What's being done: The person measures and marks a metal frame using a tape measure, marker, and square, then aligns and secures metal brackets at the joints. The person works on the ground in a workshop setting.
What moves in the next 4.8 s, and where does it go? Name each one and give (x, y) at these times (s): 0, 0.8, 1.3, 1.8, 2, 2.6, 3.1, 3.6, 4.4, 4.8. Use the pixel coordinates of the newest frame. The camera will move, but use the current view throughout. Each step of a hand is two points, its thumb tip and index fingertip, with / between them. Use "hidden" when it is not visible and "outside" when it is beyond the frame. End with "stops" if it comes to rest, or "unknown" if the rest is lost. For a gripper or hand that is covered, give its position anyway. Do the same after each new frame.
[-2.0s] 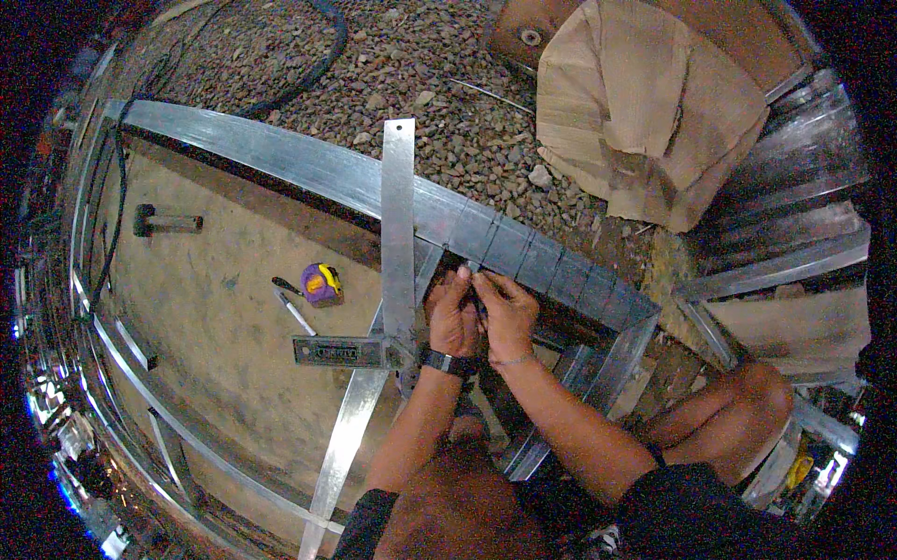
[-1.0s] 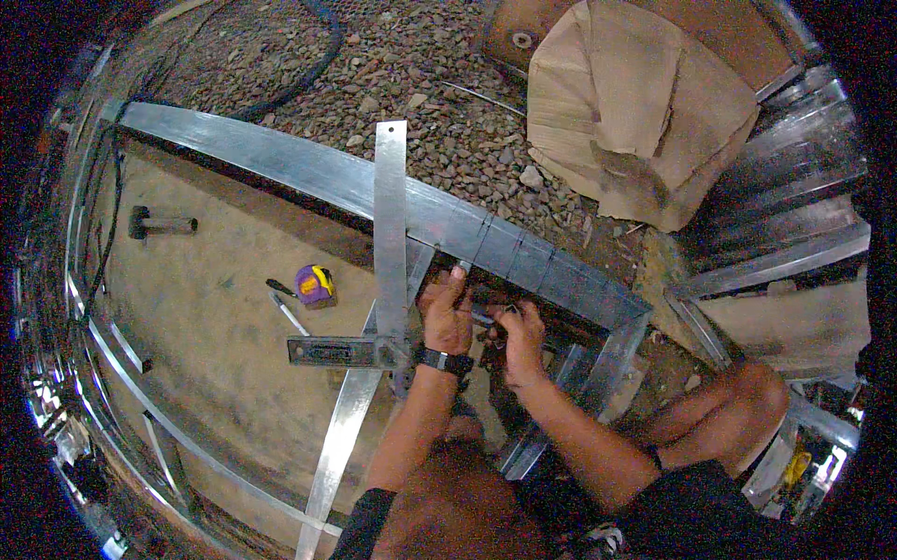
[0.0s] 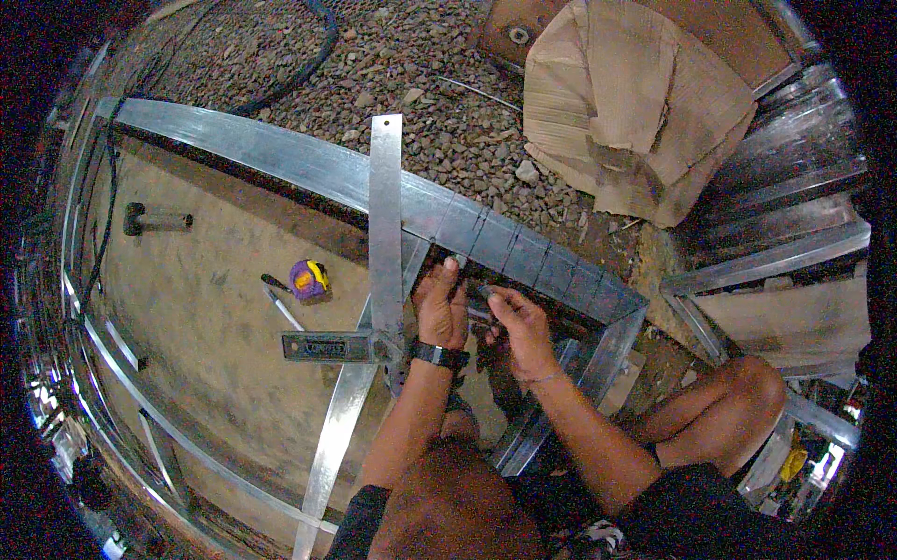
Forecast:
right hand: (491, 300)/(483, 294) (477, 302)/(490, 280) (488, 298)/(495, 278) (497, 306)/(506, 292) (493, 305)/(500, 293) (464, 272)/(468, 271) (466, 271)/(468, 268) (467, 272)/(468, 268) (469, 271)/(470, 267) (476, 296)/(480, 283)

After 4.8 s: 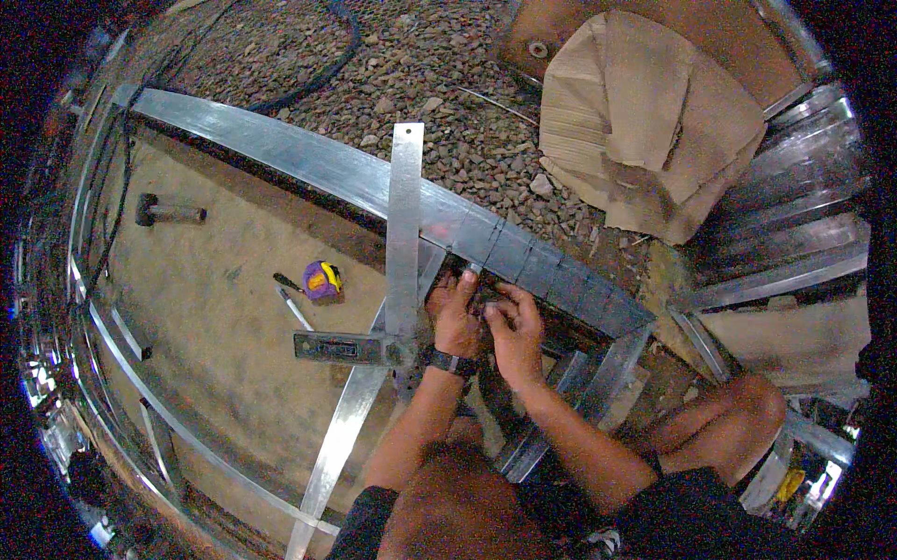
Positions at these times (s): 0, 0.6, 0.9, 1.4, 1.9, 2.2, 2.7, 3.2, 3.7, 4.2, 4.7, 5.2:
small bent metal bracket: (493, 302) (503, 295) (503, 293) (481, 309) (487, 317) (495, 298) (505, 288) (505, 286) stops
left hand: (468, 274)/(474, 269) (470, 273)/(481, 269) (465, 274)/(468, 267) (467, 275)/(464, 263) (469, 273)/(469, 266) (466, 274)/(461, 264) (470, 273)/(463, 259) (469, 275)/(464, 262) (469, 273)/(462, 260) (468, 273)/(462, 259) (463, 271)/(465, 258) (448, 266)/(462, 266)
right hand: (489, 305)/(493, 292) (498, 300)/(508, 283) (497, 301)/(509, 286) (492, 308)/(492, 297) (477, 319)/(480, 301) (502, 298)/(500, 294) (504, 296)/(507, 293) (510, 291)/(498, 295) (502, 292)/(504, 298) stops

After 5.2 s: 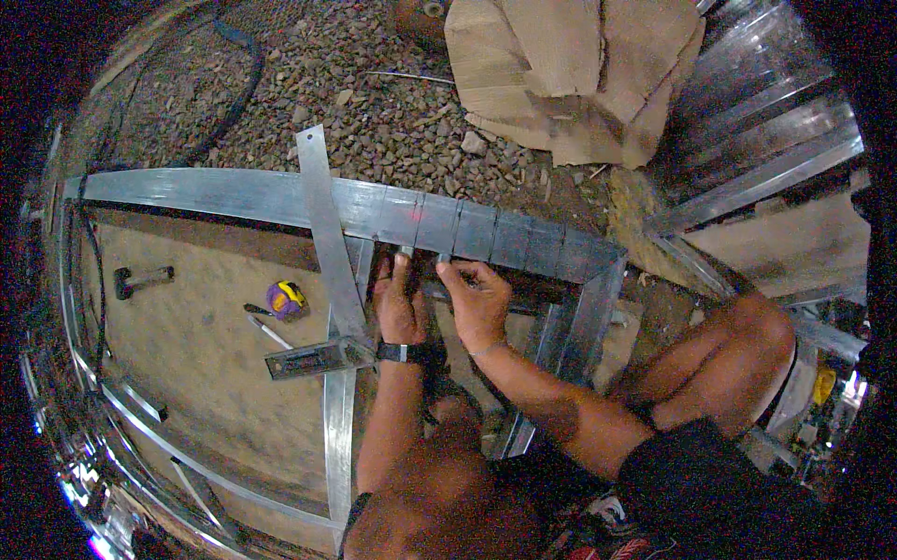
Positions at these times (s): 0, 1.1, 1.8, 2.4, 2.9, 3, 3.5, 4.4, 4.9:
small bent metal bracket: (405, 252) (409, 252) (413, 248) (419, 242) (426, 239) (428, 236) (434, 248) (216, 514) outside
small bent metal bracket: (443, 259) (446, 261) (450, 256) (456, 251) (458, 252) (460, 249) (465, 265) (424, 559) outside
left hand: (391, 255)/(407, 250) (396, 256)/(407, 249) (410, 255)/(412, 241) (417, 246)/(415, 231) (424, 239)/(422, 229) (425, 240)/(423, 228) (417, 252)/(417, 243) (251, 556)/(238, 477) outside/(244, 530)
right hand: (442, 266)/(447, 272) (444, 269)/(451, 274) (449, 265)/(456, 270) (455, 253)/(465, 259) (461, 251)/(472, 260) (461, 251)/(473, 260) (490, 263)/(489, 262) outside/(523, 485) outside

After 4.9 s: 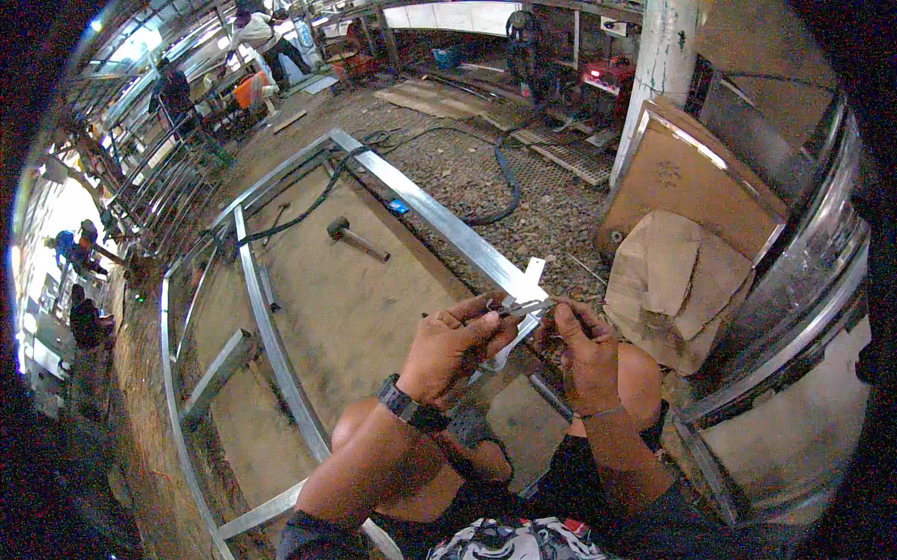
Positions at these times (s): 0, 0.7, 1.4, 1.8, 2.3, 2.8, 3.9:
small bent metal bracket: (496, 314) (485, 332) (473, 359) (472, 358) (475, 346) (458, 345) (450, 384)
small bent metal bracket: (531, 307) (516, 324) (510, 370) (509, 370) (510, 362) (496, 368) (491, 401)
left hand: (494, 317)/(501, 299) (469, 339)/(490, 315) (439, 358)/(474, 340) (443, 359)/(484, 336) (474, 364)/(487, 338) (472, 364)/(480, 342) (458, 411)/(467, 389)
right hand: (562, 307)/(548, 306) (534, 332)/(525, 323) (518, 388)/(513, 358) (514, 391)/(511, 358) (509, 384)/(510, 354) (495, 387)/(495, 362) (492, 419)/(496, 390)

